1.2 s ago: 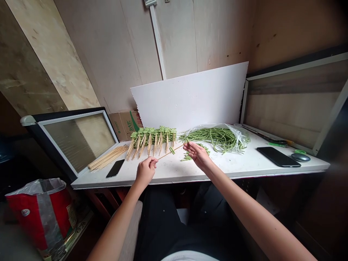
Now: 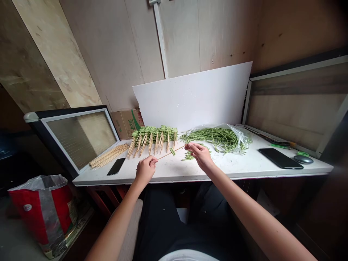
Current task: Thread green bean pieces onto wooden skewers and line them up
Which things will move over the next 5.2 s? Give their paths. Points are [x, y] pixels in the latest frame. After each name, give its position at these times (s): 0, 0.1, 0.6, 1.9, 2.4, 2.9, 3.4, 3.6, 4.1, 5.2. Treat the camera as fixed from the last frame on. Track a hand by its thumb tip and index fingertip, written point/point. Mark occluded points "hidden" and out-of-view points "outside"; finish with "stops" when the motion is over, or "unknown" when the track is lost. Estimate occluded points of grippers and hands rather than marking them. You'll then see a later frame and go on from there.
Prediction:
green bean piece: [186, 144] [187, 145] [186, 145] [186, 145] [186, 146] [185, 147] [178, 151] [178, 152] [177, 152] [175, 149]
right hand: [190, 144]/[188, 144] [189, 144]/[188, 145] [189, 145]/[187, 146] [186, 146]/[186, 147] [186, 145]/[186, 147] [184, 148]/[185, 150] [178, 152]/[180, 154] [178, 152]/[180, 155] [177, 153]/[179, 154] [188, 160]/[186, 159]

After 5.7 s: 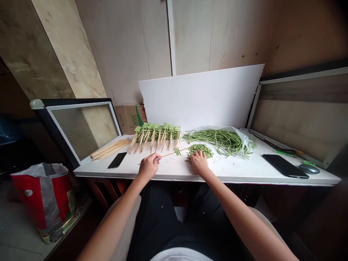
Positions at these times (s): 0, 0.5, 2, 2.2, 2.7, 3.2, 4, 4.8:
wooden skewer with green bean pieces: [167, 154] [165, 152] [168, 145] stops
green bean piece: hidden [188, 144] [190, 138] [189, 138] [188, 137] [183, 141] stops
left hand: [158, 158]/[161, 160] [157, 155]/[159, 157] [159, 148]/[162, 149] [157, 148]/[160, 149] [156, 148]/[160, 148] [160, 150]/[164, 150] stops
right hand: [191, 159]/[190, 159] [189, 150]/[188, 147] [192, 136]/[191, 137] [191, 138]/[189, 138] [190, 136]/[188, 137] [184, 140]/[183, 143] [194, 154]/[193, 156] [192, 142]/[192, 142]

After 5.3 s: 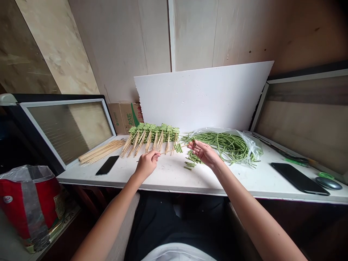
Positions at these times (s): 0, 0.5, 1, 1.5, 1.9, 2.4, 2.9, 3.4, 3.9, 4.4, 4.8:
green bean piece: [192, 143] [192, 143] [190, 143] [192, 141] [190, 143] [189, 143] [182, 146] [183, 146] [179, 146] [180, 146] hidden
right hand: [196, 141]/[192, 142] [195, 141]/[193, 142] [193, 141]/[191, 141] [193, 141]/[192, 142] [191, 142]/[190, 144] [190, 143]/[189, 145] [183, 148]/[184, 148] [183, 150]/[186, 145] [186, 151]/[185, 151] [190, 162]/[190, 163] [196, 142]/[194, 144]

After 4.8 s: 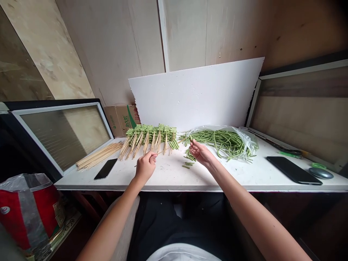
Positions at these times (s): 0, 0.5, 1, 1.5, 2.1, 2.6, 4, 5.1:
green bean piece: [191, 140] [190, 140] [190, 142] [190, 142] [187, 144] [184, 146] [176, 149] hidden
right hand: [192, 141]/[191, 143] [193, 140]/[191, 141] [192, 141]/[188, 143] [192, 142]/[189, 143] [189, 143]/[186, 145] [187, 144]/[184, 147] [192, 161]/[191, 164] [190, 144]/[186, 146]

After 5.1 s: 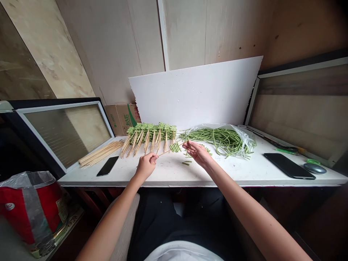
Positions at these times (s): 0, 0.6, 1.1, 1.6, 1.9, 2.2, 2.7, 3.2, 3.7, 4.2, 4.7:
green bean piece: [187, 142] [185, 144] [184, 146] [184, 142] [190, 138] [187, 138] [186, 141] [187, 140] [181, 147] [178, 144] hidden
right hand: [189, 141]/[186, 143] [189, 143]/[186, 145] [185, 144]/[184, 146] [184, 145]/[184, 143] [191, 139]/[190, 139] [190, 140]/[187, 140] [188, 141]/[186, 142] [189, 140]/[188, 141] [183, 144]/[184, 147] [185, 156]/[187, 155] [183, 161]/[188, 160]

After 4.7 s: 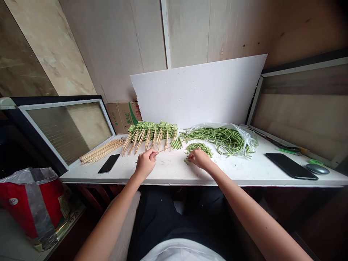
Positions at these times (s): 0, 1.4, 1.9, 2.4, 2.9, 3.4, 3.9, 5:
green bean piece: hidden [189, 140] [189, 140] [186, 140] [185, 140] [184, 139] [183, 140] [181, 142]
right hand: [184, 159]/[189, 159] [191, 139]/[189, 140] [190, 139]/[188, 141] [189, 139]/[186, 141] [188, 140]/[185, 141] [187, 140]/[185, 141] [185, 142]/[182, 143] [181, 148]/[181, 144]

